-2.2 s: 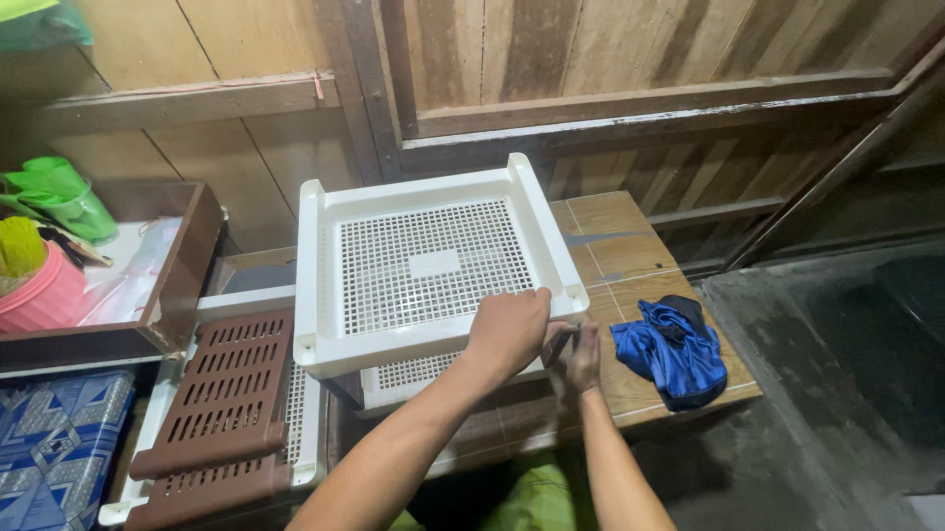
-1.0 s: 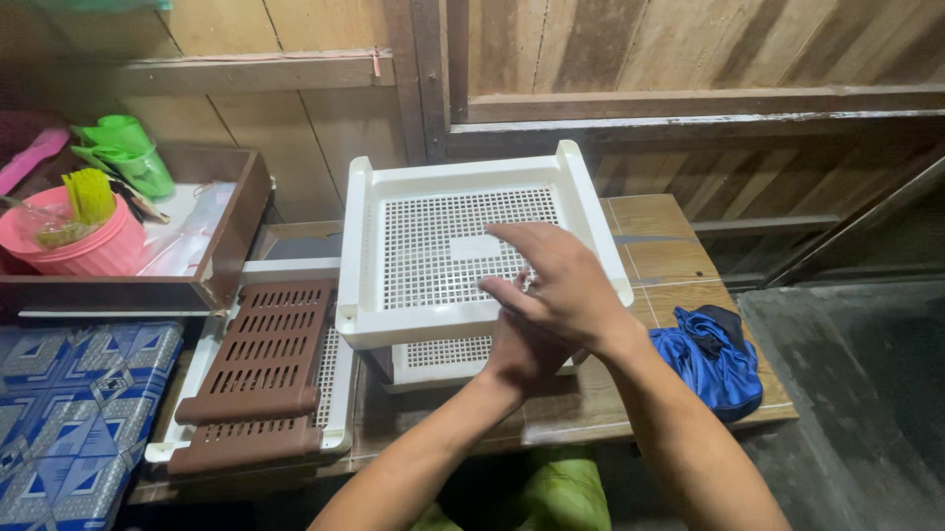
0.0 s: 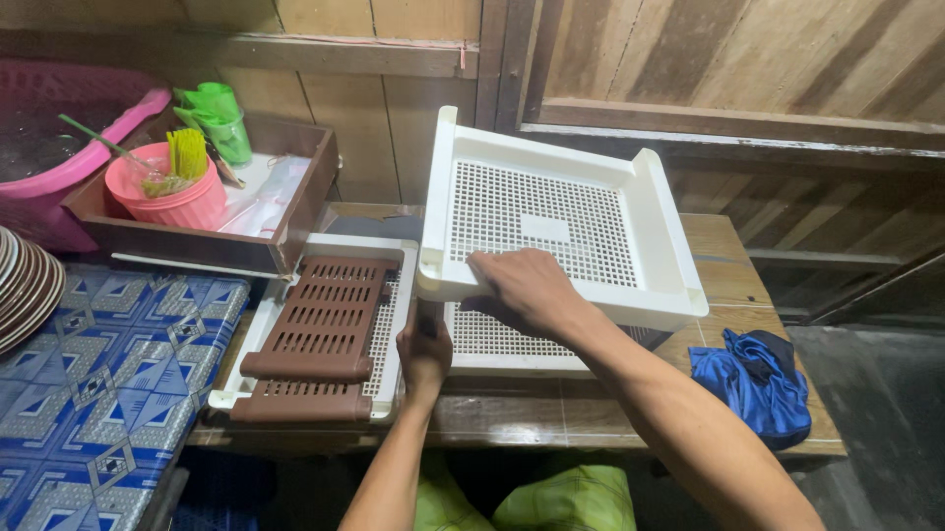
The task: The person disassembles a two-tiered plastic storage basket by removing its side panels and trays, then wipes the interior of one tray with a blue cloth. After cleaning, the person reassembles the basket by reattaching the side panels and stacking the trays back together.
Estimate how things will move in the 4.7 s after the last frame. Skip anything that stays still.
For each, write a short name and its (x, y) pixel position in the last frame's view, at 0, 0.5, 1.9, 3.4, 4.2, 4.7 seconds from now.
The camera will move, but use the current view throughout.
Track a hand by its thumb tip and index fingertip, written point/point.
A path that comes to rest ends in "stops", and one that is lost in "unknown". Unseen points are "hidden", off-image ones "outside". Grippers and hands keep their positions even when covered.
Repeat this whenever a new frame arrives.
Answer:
white plastic mesh tray: (549, 229) (547, 237) (526, 168) (351, 257) (403, 260) (398, 251)
white plastic mesh tray: (509, 341) (509, 341) (509, 341) (584, 312) (609, 314) (609, 313)
brown slotted side panel: (430, 317) (425, 326) (575, 251) stops
brown slotted side panel: (650, 338) (650, 338) (650, 338) (707, 281) (738, 285) (736, 282)
left hand: (437, 318)/(427, 298) (438, 318)/(429, 300) (424, 263)/(434, 253) (323, 372)/(308, 362) (408, 318)/(387, 331) (399, 294)/(381, 313)
right hand: (459, 305)/(485, 275) (461, 307)/(480, 286) (541, 321)/(546, 242) (726, 333)/(732, 331) (759, 332)/(767, 330) (757, 331)/(761, 333)

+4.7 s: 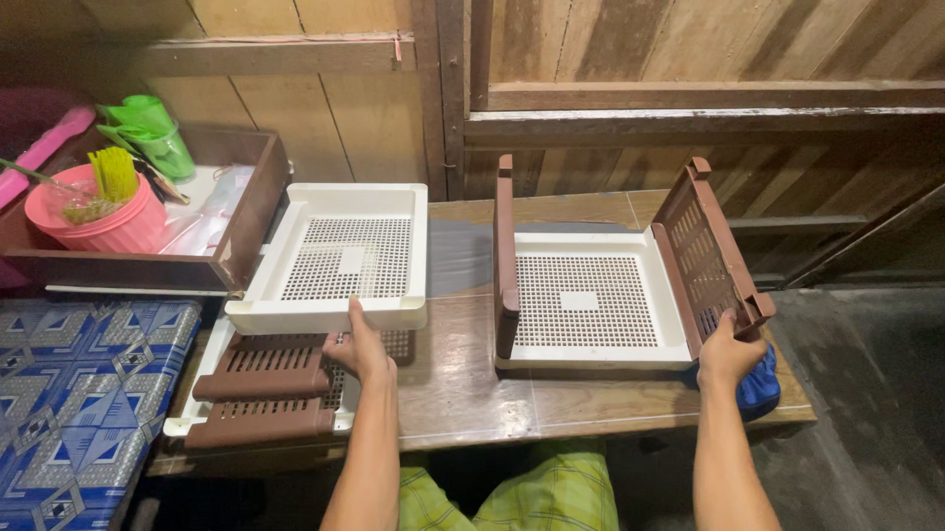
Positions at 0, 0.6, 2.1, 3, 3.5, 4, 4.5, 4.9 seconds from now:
white plastic mesh tray: (345, 258) (346, 259) (319, 258) stops
white plastic mesh tray: (582, 301) (582, 301) (542, 320) (538, 321) (538, 323) stops
brown slotted side panel: (505, 258) (505, 258) (446, 287) (435, 284) (432, 270) (508, 291) (496, 320) (486, 317)
brown slotted side panel: (706, 261) (707, 260) (654, 280) stops
left hand: (355, 302)/(341, 322) (356, 312)/(348, 320) (487, 393)/(450, 342) (478, 390)/(447, 348) (477, 388)/(445, 343) (469, 416)/(430, 372) (458, 398)/(457, 372) (446, 381)/(445, 359)
right hand: (730, 309)/(736, 310) (711, 320)/(730, 310) (501, 392)/(509, 373) (438, 357)/(441, 358) (437, 357)/(443, 359) (513, 376)/(506, 356) (507, 411)/(507, 418) (581, 393)/(577, 369)

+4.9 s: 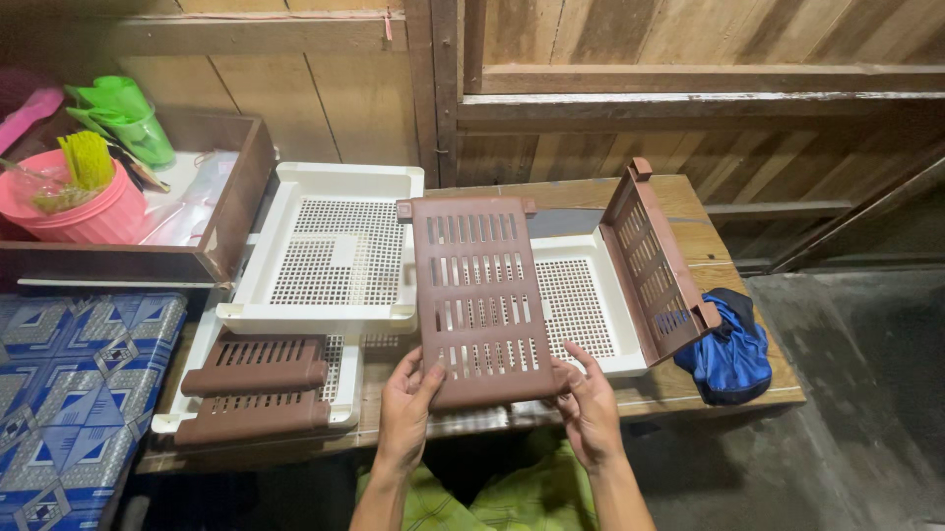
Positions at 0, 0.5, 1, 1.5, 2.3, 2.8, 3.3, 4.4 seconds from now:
white plastic mesh tray: (564, 310) (564, 310) (564, 310) (564, 310) (564, 310) (564, 310) (564, 310) (544, 302)
brown slotted side panel: (480, 301) (370, 252) (303, 256) (308, 252) (314, 245) (338, 238) (390, 240) (390, 240)
left hand: (438, 367)/(436, 345) (315, 302)/(323, 290) (243, 274)/(237, 282) (256, 274)/(240, 281) (268, 277)/(238, 267) (286, 284)/(262, 278) (308, 283)/(270, 264) (605, 374)/(585, 361)
right hand: (574, 375)/(569, 351) (425, 313)/(425, 294) (323, 319)/(348, 275) (317, 320)/(354, 287) (325, 320)/(361, 267) (342, 327)/(367, 275) (375, 329)/(405, 276) (698, 298)/(703, 299)

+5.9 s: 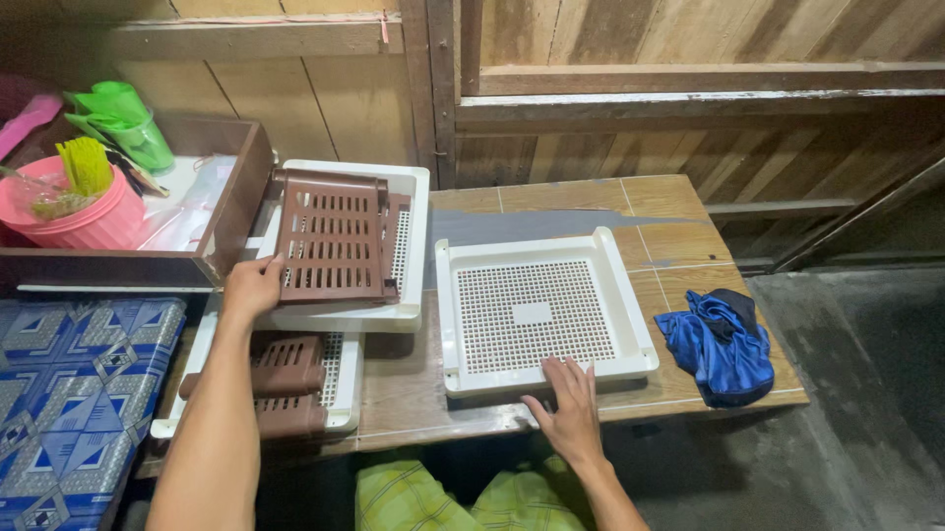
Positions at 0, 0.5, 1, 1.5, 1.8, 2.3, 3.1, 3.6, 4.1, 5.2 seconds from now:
blue and black cloth: (719, 347) (719, 347) (719, 347) (719, 347) (719, 347) (719, 347) (739, 332) (515, 376) (572, 378) (579, 378)
left hand: (279, 258)/(275, 258) (281, 268)/(269, 264) (280, 278)/(268, 267) (305, 276)/(285, 267) (437, 368)/(418, 359) (444, 362)/(429, 347) (448, 367)/(447, 355) (439, 365)/(434, 354) stops
right hand: (526, 399)/(545, 361) (529, 397)/(544, 360) (530, 391)/(534, 363) (517, 393)/(520, 368) (510, 391)/(515, 367) (515, 393)/(525, 361) (752, 343)/(759, 346) (499, 402)/(510, 367) (564, 414)/(541, 370) (576, 418)/(562, 373)

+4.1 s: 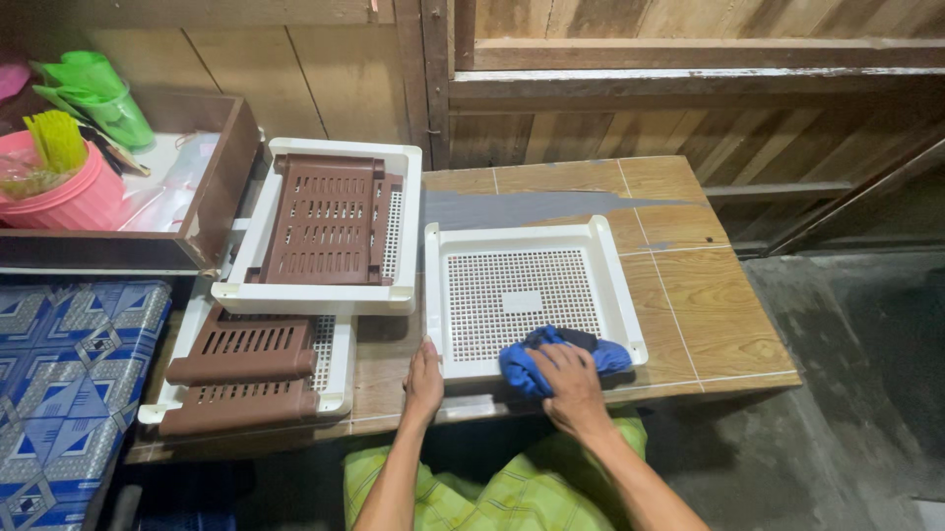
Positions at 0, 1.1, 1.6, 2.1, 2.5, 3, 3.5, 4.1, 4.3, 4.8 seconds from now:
white plastic mesh tray: (524, 301) (520, 302) (516, 301) (516, 303) (554, 283) (546, 276) (537, 277) (548, 280) (541, 280) (543, 299)
blue and black cloth: (561, 358) (571, 360) (562, 357) (517, 366) (589, 360) (515, 351) (595, 333) (518, 349) (533, 343) (539, 354)
left hand: (427, 345)/(427, 338) (424, 348)/(422, 338) (420, 349)/(420, 338) (432, 350)/(430, 335) (477, 355)/(447, 320) (465, 360)/(442, 319) (462, 359)/(438, 319) (466, 355)/(446, 319) (463, 353)/(444, 325) (455, 351)/(443, 332)
right hand: (553, 394)/(531, 350) (565, 398)/(552, 354) (533, 385)/(534, 350) (511, 405)/(492, 353) (580, 393)/(571, 350) (484, 394)/(479, 355) (580, 360)/(580, 340) (489, 381)/(491, 370) (521, 374)/(515, 352) (520, 385)/(519, 348)

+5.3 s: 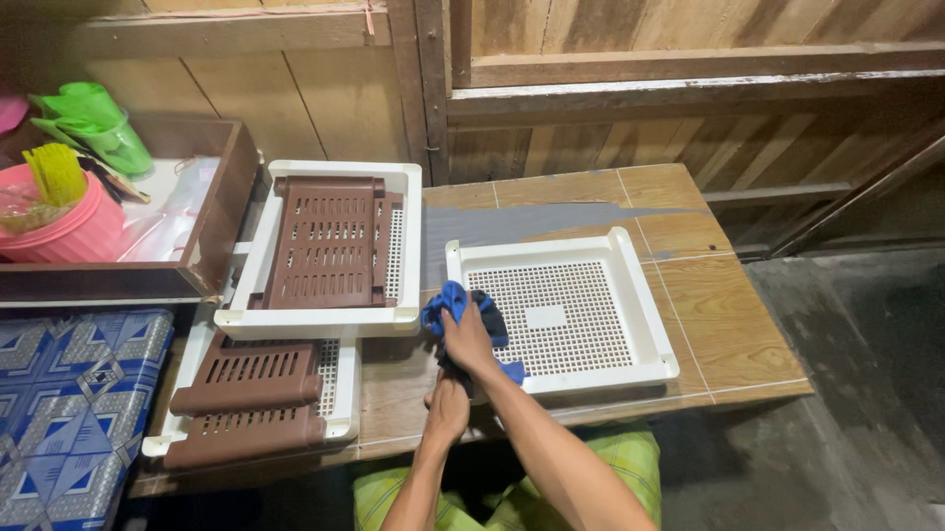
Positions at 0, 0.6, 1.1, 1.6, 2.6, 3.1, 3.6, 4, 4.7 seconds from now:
blue and black cloth: (467, 324) (462, 332) (458, 286) (468, 343) (607, 352) (583, 297) (585, 324) (648, 342) (590, 261)
left hand: (455, 373)/(459, 362) (456, 370)/(449, 353) (455, 368)/(447, 352) (459, 374)/(457, 361) (438, 371)/(440, 356) (440, 373)/(439, 356) (436, 370)/(437, 353) (438, 369)/(440, 354) (443, 359)/(442, 343)
right hand: (445, 310)/(460, 289) (451, 328)/(454, 307) (443, 280)/(458, 260) (461, 348)/(466, 325) (621, 383)/(617, 357) (598, 292)/(599, 292) (607, 335)/(605, 329) (639, 378)/(664, 338) (579, 270)/(581, 247)

